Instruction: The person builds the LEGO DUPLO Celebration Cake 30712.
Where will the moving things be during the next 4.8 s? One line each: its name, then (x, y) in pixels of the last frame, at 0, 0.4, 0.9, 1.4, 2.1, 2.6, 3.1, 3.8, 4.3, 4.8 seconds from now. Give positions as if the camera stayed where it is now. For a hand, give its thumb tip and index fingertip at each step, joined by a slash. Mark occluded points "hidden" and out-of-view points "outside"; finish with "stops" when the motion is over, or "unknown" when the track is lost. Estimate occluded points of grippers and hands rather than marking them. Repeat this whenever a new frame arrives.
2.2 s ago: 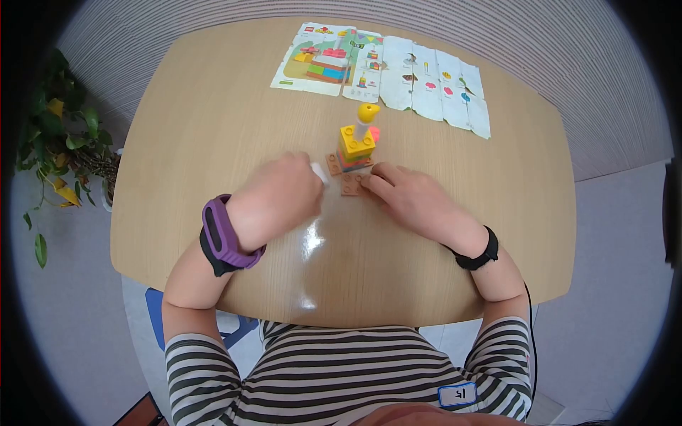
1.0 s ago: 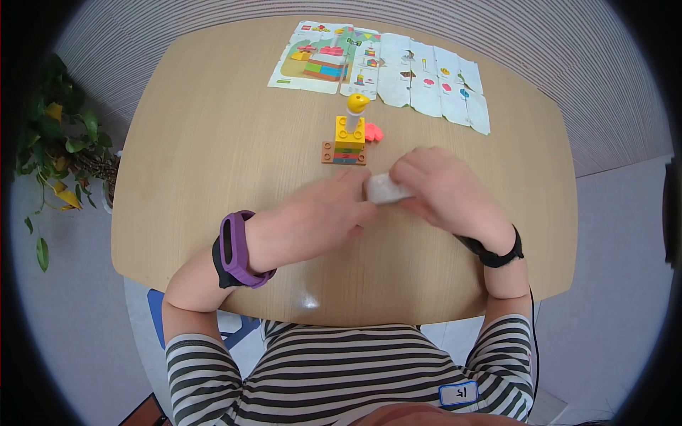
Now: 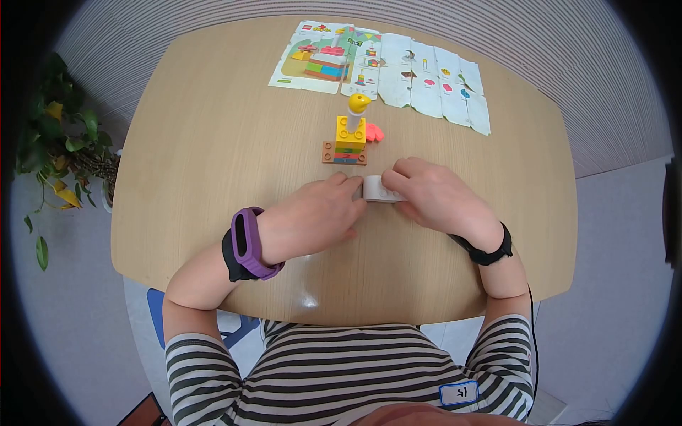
left hand: (348, 235)/(348, 212) (349, 233)/(351, 206) (351, 234)/(351, 205) (352, 234)/(352, 206) (355, 235)/(353, 206) (354, 235)/(355, 207) (353, 231)/(355, 203) (356, 218)/(369, 176) (356, 217)/(371, 176) (355, 221)/(366, 182)
right hand: (403, 202)/(396, 187) (402, 201)/(395, 186) (403, 201)/(396, 185) (402, 202)/(397, 186) (402, 202)/(398, 185) (399, 200)/(395, 183) (398, 200)/(396, 184) (400, 192)/(397, 183) (403, 197)/(399, 183) (385, 199)/(384, 186)

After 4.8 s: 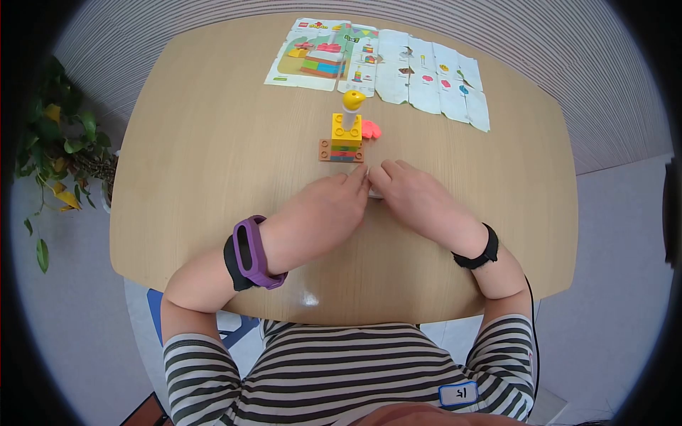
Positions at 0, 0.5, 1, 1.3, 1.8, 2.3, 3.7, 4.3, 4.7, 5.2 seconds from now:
white rounded DUPLO brick: (375, 194) (381, 184) (382, 184) (382, 184) (381, 185) (372, 176) hidden (374, 179) stops
coral pink flower piece: (370, 130) (370, 130) (373, 137) (370, 146) (400, 177) (383, 193) (384, 181) (385, 191) stops
right hand: (383, 197)/(381, 184) (408, 143)/(400, 117) (376, 145)/(372, 130) (372, 151)/(366, 135) (404, 182)/(403, 168) (387, 196)/(384, 184) (374, 211)/(360, 160) (398, 206)/(385, 175) (414, 203)/(407, 175) (394, 199)/(394, 178)

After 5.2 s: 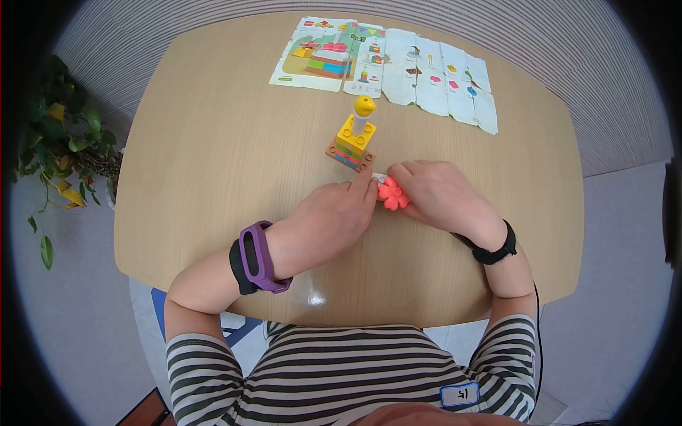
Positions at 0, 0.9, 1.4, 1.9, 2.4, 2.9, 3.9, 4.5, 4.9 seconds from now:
white rounded DUPLO brick: (380, 182) (386, 191) (388, 201) (388, 202) (383, 209) (376, 217) (369, 217) stops
coral pink flower piece: (393, 193) (406, 195) (414, 191) (415, 195) (409, 204) (392, 207) (375, 210) stops
left hand: (358, 226)/(364, 182) (365, 224)/(370, 175) (389, 227)/(382, 182) (389, 224)/(381, 186) (379, 226)/(376, 197) (363, 232)/(364, 203) (359, 228)/(365, 166) (358, 230)/(367, 168) (359, 227)/(355, 194)
right hand: (400, 203)/(400, 181) (415, 190)/(403, 174) (411, 202)/(396, 174) (412, 216)/(395, 177) (418, 227)/(400, 194) (397, 228)/(385, 198) (380, 229)/(374, 199) (381, 221)/(379, 207) (384, 219)/(381, 203)

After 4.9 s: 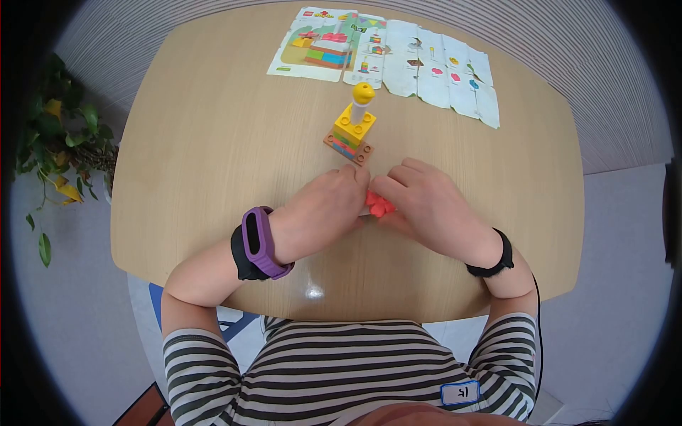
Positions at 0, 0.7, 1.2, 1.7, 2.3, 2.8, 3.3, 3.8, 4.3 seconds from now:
white rounded DUPLO brick: (365, 210) (371, 210) (374, 205) (379, 199) stops
coral pink flower piece: (379, 203) (382, 198) (385, 195) (397, 193) (402, 186) (397, 179) (397, 181) (397, 186) hidden
right hand: (384, 212)/(382, 195) (385, 212)/(381, 192) (392, 214)/(380, 182) (405, 207)/(385, 177) (408, 201)/(399, 181) (402, 197)/(392, 184) (400, 191)/(386, 170) (398, 199)/(382, 172) (398, 193)/(377, 180)

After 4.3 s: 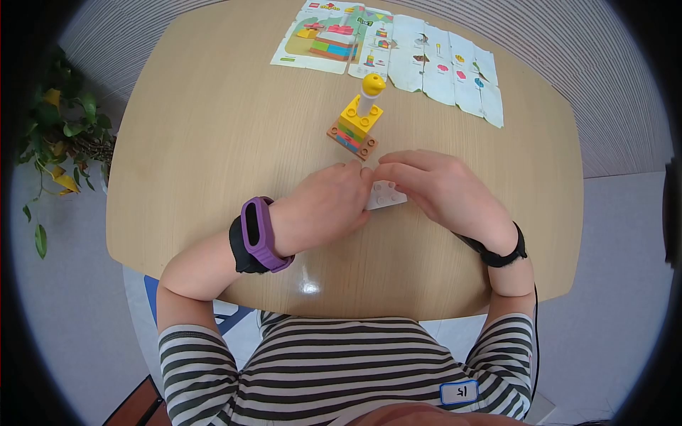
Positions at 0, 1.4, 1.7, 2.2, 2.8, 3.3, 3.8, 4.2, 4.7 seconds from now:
coral pink flower piece: hidden (397, 182) (398, 180) (395, 185) (395, 195) (390, 198) (400, 183) (388, 197) (385, 199)
right hand: (403, 188)/(382, 174) (397, 178)/(380, 170) (397, 174)/(380, 168) (395, 185)/(381, 175) (397, 192)/(380, 183) (389, 197)/(380, 188) (401, 194)/(395, 177) (389, 202)/(380, 187) (389, 210)/(392, 199)

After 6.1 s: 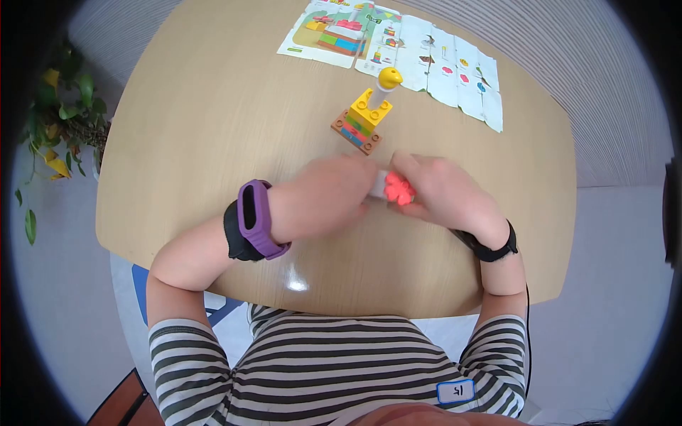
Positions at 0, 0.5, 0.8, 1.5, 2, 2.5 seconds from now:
white rounded DUPLO brick: (383, 186) (418, 150) (417, 149) (407, 128) (406, 127) (414, 133)
coral pink flower piece: (399, 189) (430, 151) (427, 151) (417, 125) stops
multicolored DUPLO cake tower with candle: (369, 111) (369, 111) (369, 113) (354, 110) stops
left hand: (362, 207)/(356, 184) (329, 141)/(327, 102) (339, 141)/(344, 100) (341, 143)/(340, 101) (338, 147)/(337, 105) (324, 158)/(331, 108)
right hand: (402, 199)/(405, 175) (436, 168)/(443, 146) (438, 168)/(442, 145) (416, 147)/(430, 120) (413, 147)/(427, 114) (467, 301)/(461, 287)

